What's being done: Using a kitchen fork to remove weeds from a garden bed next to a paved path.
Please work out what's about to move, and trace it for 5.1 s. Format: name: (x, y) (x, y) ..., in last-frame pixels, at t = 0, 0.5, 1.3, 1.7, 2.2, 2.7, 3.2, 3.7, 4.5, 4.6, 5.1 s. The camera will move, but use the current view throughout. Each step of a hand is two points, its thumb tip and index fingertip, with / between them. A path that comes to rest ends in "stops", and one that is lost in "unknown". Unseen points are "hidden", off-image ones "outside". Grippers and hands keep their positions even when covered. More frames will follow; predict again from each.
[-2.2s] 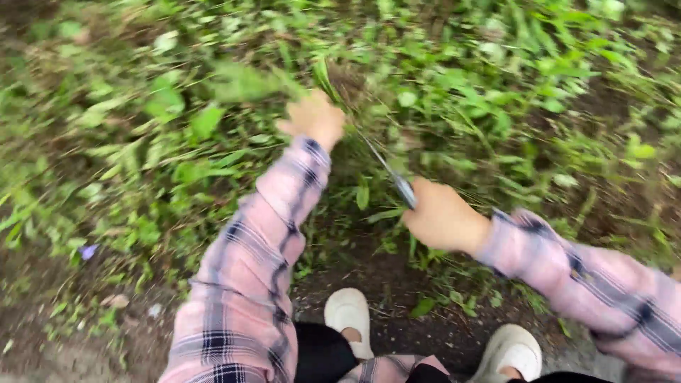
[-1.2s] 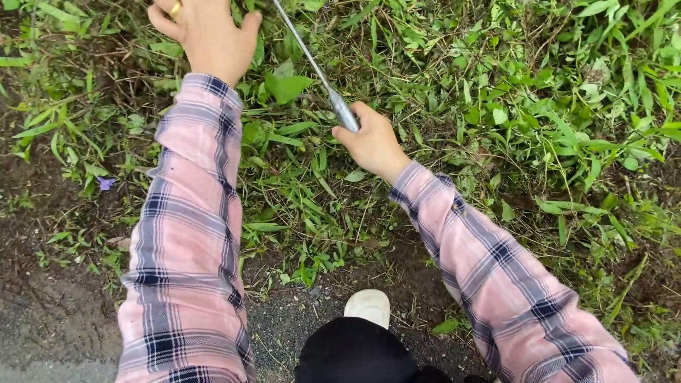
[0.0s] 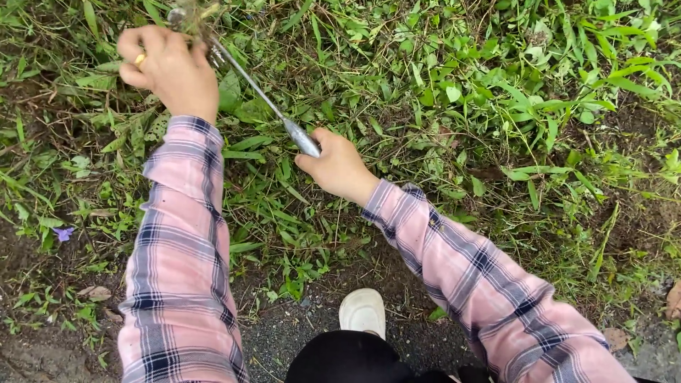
metal weeding fork: (252, 83) (514, 34) (484, 174) (534, 106) (526, 153) (514, 184) (536, 135) (480, 232) (480, 141) (488, 185) (434, 173)
left hand: (206, 41)/(186, 41) (161, 94)/(110, 72) (290, 157)/(283, 150) (281, 159)/(275, 154) (320, 170)/(315, 165) (323, 159)/(312, 159) (350, 153)/(345, 150) (362, 158)/(357, 154) (326, 173)/(322, 169) (344, 169)/(341, 164) (324, 170)/(319, 166)
right hand: (298, 161)/(302, 150) (517, 58)/(502, 90) (469, 224)/(481, 213) (515, 151)/(520, 159) (514, 192)/(512, 209) (511, 229)/(505, 250) (522, 170)/(520, 187) (483, 277)/(475, 295) (483, 177)/(482, 195) (492, 220)/(487, 238) (451, 223)/(458, 242)

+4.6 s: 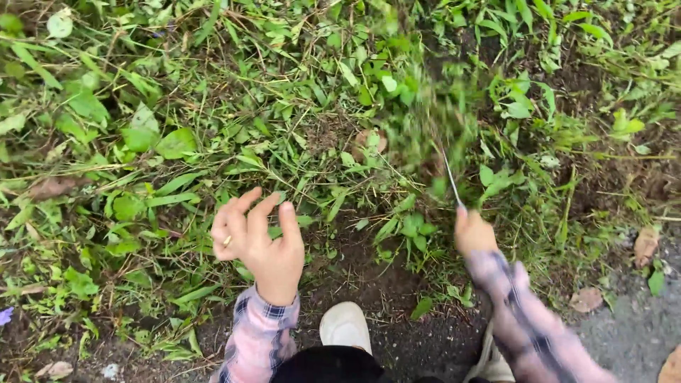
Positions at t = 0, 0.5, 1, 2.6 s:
metal weeding fork: (449, 172) (390, 173) (344, 132) (518, 53)
left hand: (282, 201)/(277, 198) (259, 207)/(252, 204) (273, 147)/(234, 128) outside
right hand: (458, 208)/(457, 226) (416, 224)/(427, 240) (378, 180)/(396, 176) (546, 120)/(544, 145)

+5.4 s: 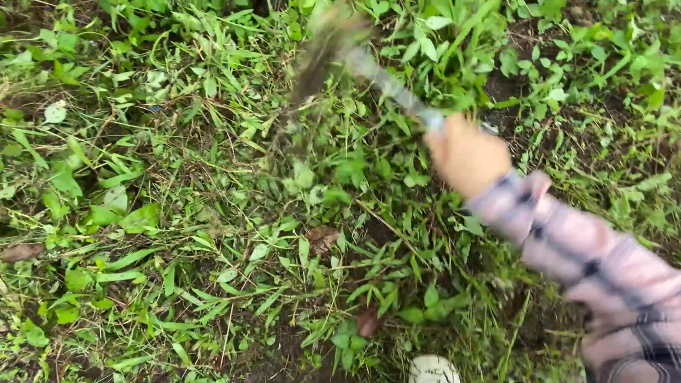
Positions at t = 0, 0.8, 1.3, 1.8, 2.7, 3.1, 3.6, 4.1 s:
metal weeding fork: (388, 85) (464, 132) (339, 217) (328, 201) (12, 173) (167, 131) (561, 102) (455, 117)
right hand: (427, 135)/(449, 139) (459, 168)/(462, 181) (377, 266)/(396, 269) (373, 264)/(392, 259) (39, 176)/(48, 207) (219, 169)/(239, 193) (553, 145)/(541, 160) (440, 146)/(440, 152)

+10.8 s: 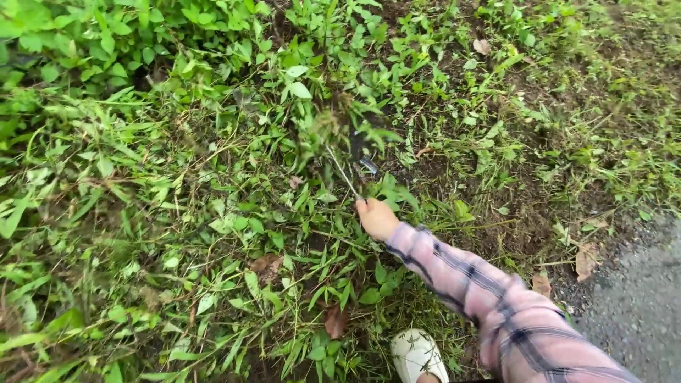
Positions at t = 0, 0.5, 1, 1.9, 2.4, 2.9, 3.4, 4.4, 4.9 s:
metal weeding fork: (342, 172) (347, 169) (369, 205) (371, 204) (433, 159) (394, 130) (363, 146) (366, 78) (388, 138)
right hand: (353, 201)/(361, 216) (379, 220)/(387, 224) (409, 251)/(409, 256) (410, 256)/(411, 258) (456, 216)/(449, 225) (410, 161)/(409, 174) (381, 174)/(385, 182) (380, 102)/(385, 112) (404, 172)/(408, 169)

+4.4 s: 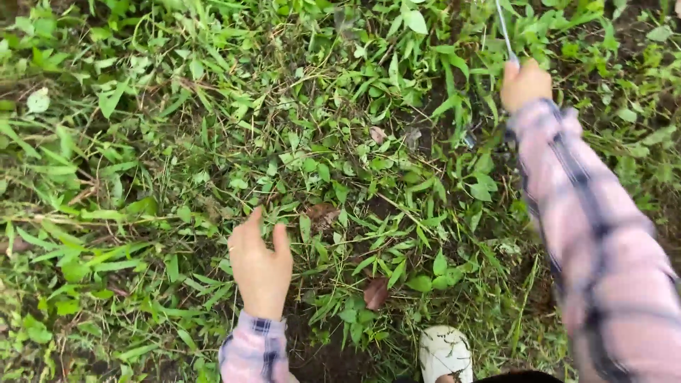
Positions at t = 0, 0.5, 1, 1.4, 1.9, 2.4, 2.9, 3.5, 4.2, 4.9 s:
metal weeding fork: (502, 27) (498, 111) (512, 173) outside (448, 100) (482, 189) outside (497, 106) (507, 87) (443, 87)
left hand: (281, 224)/(258, 209) (289, 223)/(271, 209) (309, 208)/(288, 189) (234, 257)/(211, 248) (272, 218)/(253, 209) (310, 196)/(287, 180) (268, 286)/(246, 276) (315, 256)/(294, 242) (266, 254)/(244, 238) (273, 254)/(255, 243)
right hand: (510, 64)/(511, 78) (503, 158)/(508, 156) (532, 233)/(537, 252) (455, 21)/(454, 54) (448, 120)/(454, 134) (512, 249)/(521, 265) (470, 4)/(487, 5) (508, 124)/(510, 142) (520, 152)/(527, 169) (449, 127)/(457, 133)

